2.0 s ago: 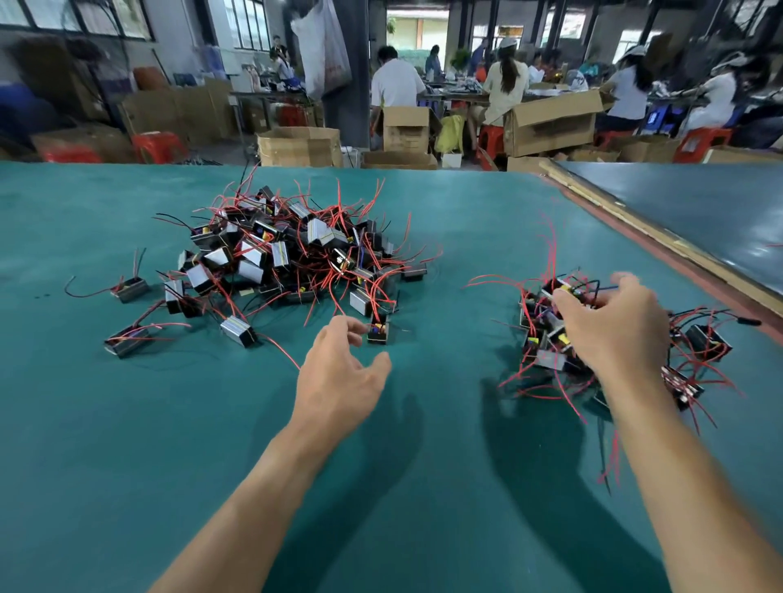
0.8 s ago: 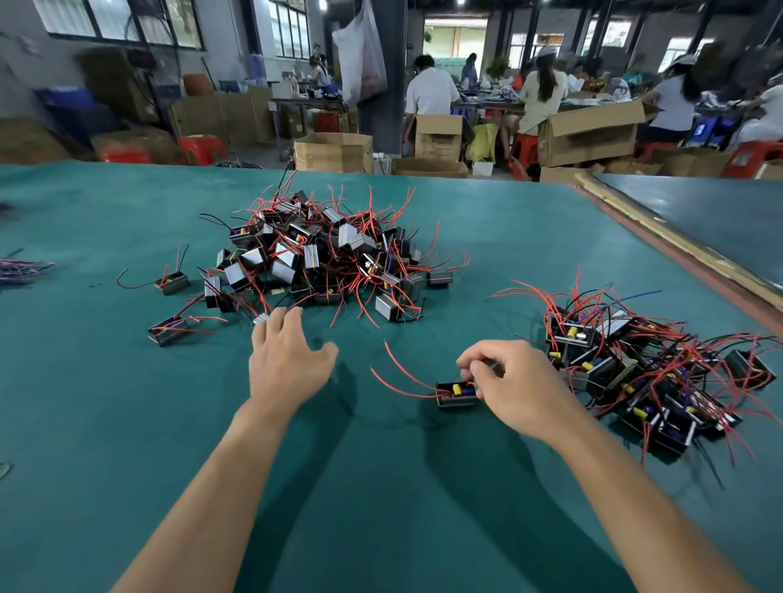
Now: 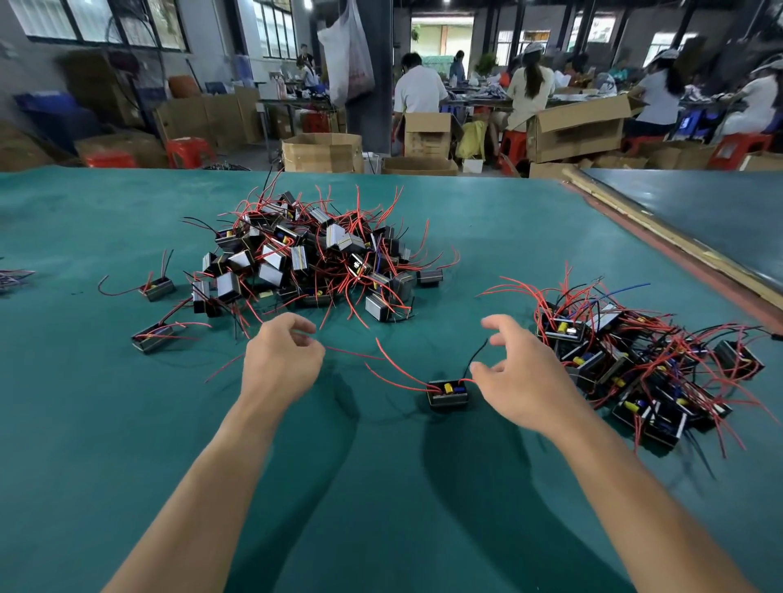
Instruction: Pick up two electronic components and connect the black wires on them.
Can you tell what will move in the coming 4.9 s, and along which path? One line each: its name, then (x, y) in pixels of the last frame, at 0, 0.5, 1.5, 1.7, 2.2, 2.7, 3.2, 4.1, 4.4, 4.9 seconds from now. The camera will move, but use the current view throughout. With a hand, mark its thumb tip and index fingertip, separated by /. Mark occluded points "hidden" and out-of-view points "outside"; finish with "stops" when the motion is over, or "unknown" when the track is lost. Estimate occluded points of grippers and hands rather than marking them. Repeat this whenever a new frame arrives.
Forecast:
black electronic module with red and black wires: (448, 395) (446, 400) (448, 396) (443, 402) (447, 397) (471, 448) (464, 447) stops
black electronic module with red and black wires: (269, 336) (283, 342) (363, 375) hidden hidden hidden hidden hidden hidden hidden
left hand: (312, 342)/(317, 331) (358, 352)/(350, 349) (379, 386)/(395, 350) (384, 383)/(401, 384) (413, 400)/(411, 395) (394, 413)/(419, 377) (406, 382)/(422, 383) (415, 387)/(412, 387) (432, 386)/(423, 385) (427, 373)/(438, 358)
right hand: (473, 362)/(477, 321) (466, 362)/(462, 337) (468, 347)/(447, 343) (454, 361)/(434, 366) (445, 365)/(431, 372) (430, 383)/(425, 401) (434, 378)/(424, 389) (431, 378)/(424, 387) (437, 371)/(435, 377) (439, 369)/(443, 386)

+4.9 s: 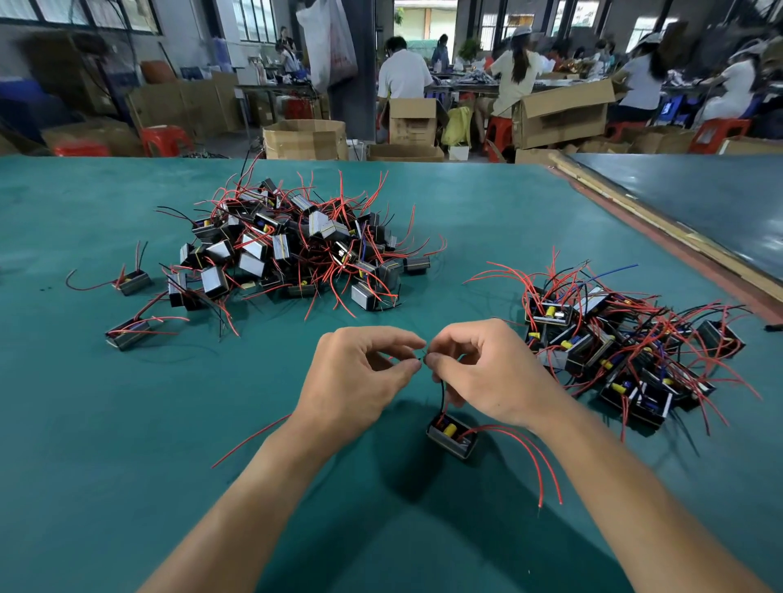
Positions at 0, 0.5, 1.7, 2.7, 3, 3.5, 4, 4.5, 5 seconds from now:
left hand: (416, 361)/(427, 345) (419, 364)/(428, 353) (421, 367)/(425, 371) (428, 379)/(425, 383) (429, 372)/(426, 385) (426, 353)/(421, 376) (423, 368)/(418, 374) (429, 373)/(437, 372) (429, 372)/(433, 373)
right hand: (428, 356)/(433, 373) (430, 357)/(432, 373) (429, 359)/(425, 365) (424, 358)/(426, 369) (435, 350)/(436, 358) (433, 358)/(437, 369) (436, 358)/(432, 368) (431, 361)/(429, 365) (436, 358)/(432, 351)

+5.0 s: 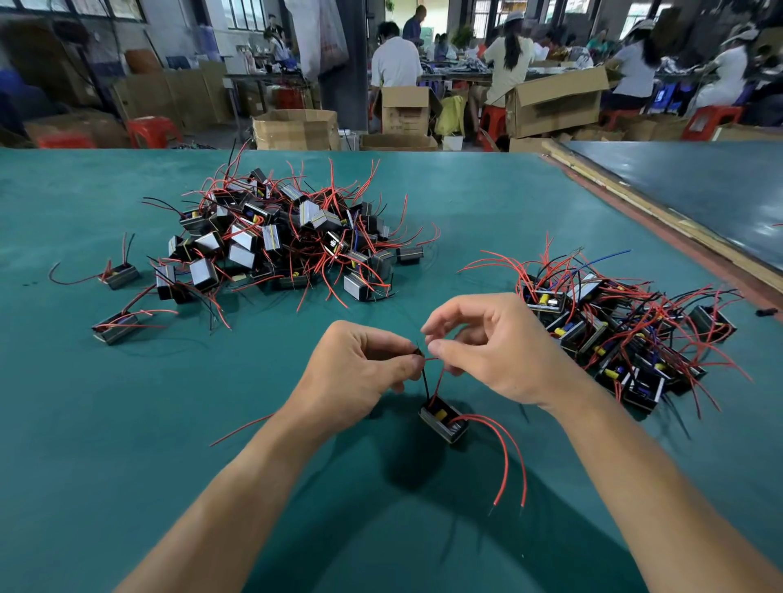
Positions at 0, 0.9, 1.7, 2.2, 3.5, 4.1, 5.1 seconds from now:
left hand: (423, 361)/(427, 361) (426, 368)/(438, 371) (422, 359)/(426, 369) (424, 368)/(424, 376) stops
right hand: (430, 347)/(426, 340) (422, 346)/(418, 352) (425, 350)/(433, 370) (434, 359)/(427, 354) (434, 355)/(436, 364) (433, 365)/(438, 362) (435, 358)/(436, 365)

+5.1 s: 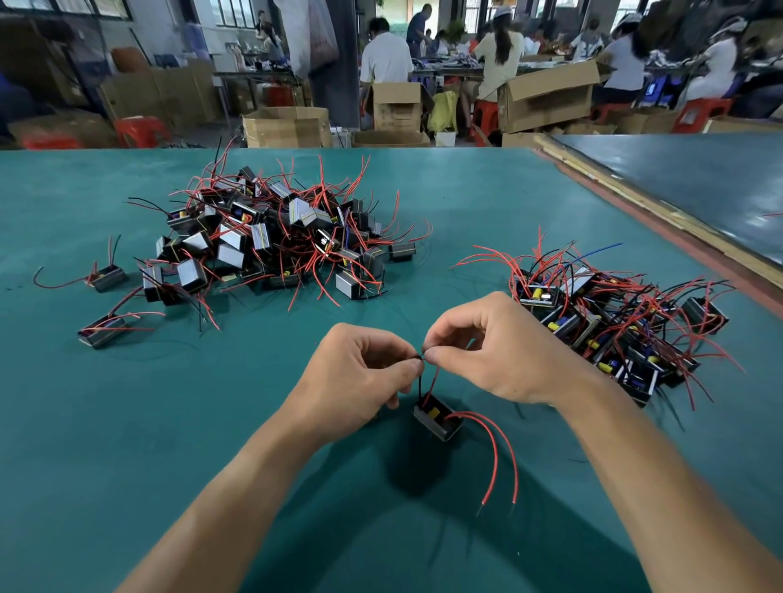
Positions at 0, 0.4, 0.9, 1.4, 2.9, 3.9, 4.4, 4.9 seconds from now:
black electronic module with red and black wires: hidden hidden (369, 418) (368, 418) (359, 423) (364, 422) (360, 419) (357, 438)
left hand: (414, 364)/(416, 373) (423, 360)/(416, 373) (413, 351)/(413, 360) (408, 352)/(411, 351) (392, 337)/(399, 318) (420, 362)/(420, 368) (397, 329)/(408, 352) (406, 353)/(405, 333)
right hand: (427, 355)/(427, 362) (427, 351)/(426, 362) (466, 321)/(458, 333) (456, 334)/(447, 348) (430, 341)/(420, 330) (424, 349)/(431, 363) (438, 325)/(454, 356) (418, 340)/(428, 343)

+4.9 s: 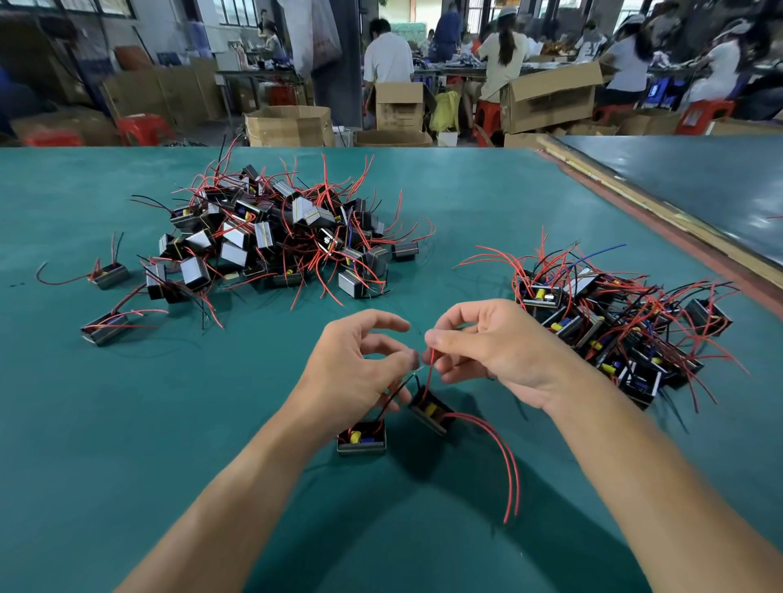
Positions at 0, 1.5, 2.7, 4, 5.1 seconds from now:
left hand: (410, 354)/(410, 333) (414, 348)/(421, 367) (412, 350)/(421, 365) (422, 354)/(422, 359) (415, 349)/(421, 358)

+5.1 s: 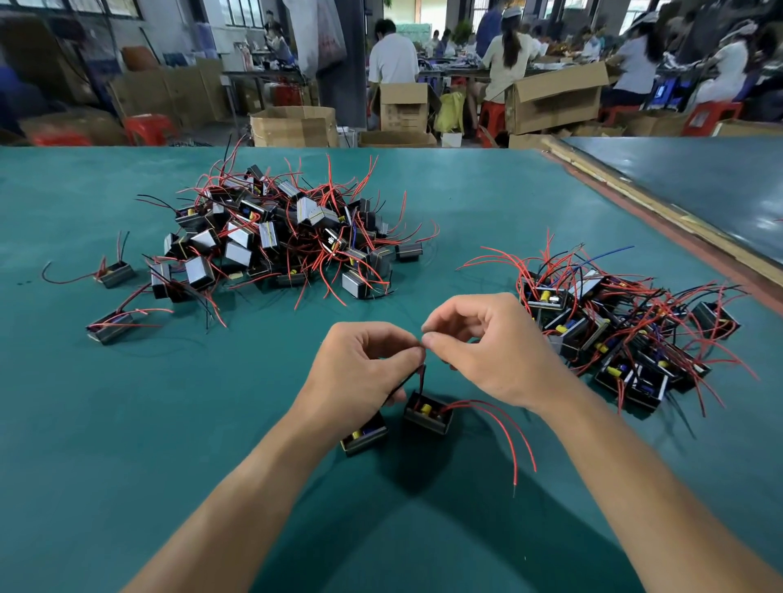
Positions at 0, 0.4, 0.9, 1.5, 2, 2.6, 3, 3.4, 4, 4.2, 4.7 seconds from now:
black electronic module with red and black wires: (428, 413) (426, 415) (424, 421) (421, 423) (421, 424) (416, 444) (415, 442) (415, 442) (412, 439) stops
left hand: (418, 350)/(424, 359) (414, 347)/(422, 359) (429, 361)/(432, 374) (426, 363)/(430, 373) (429, 366)/(434, 377) (429, 375)/(433, 391) (429, 373)/(432, 390) (432, 376)/(435, 392) (423, 367)/(428, 379) (420, 363)/(424, 376) (424, 368)/(429, 379)
right hand: (424, 338)/(425, 342) (430, 348)/(429, 355) (420, 347)/(424, 345) (427, 349)/(424, 359) (429, 354)/(439, 368) (438, 366)/(430, 365) (433, 363)/(442, 375) (435, 367)/(442, 383) (435, 359)/(424, 357) (431, 365)/(421, 356) (433, 360)/(438, 374)

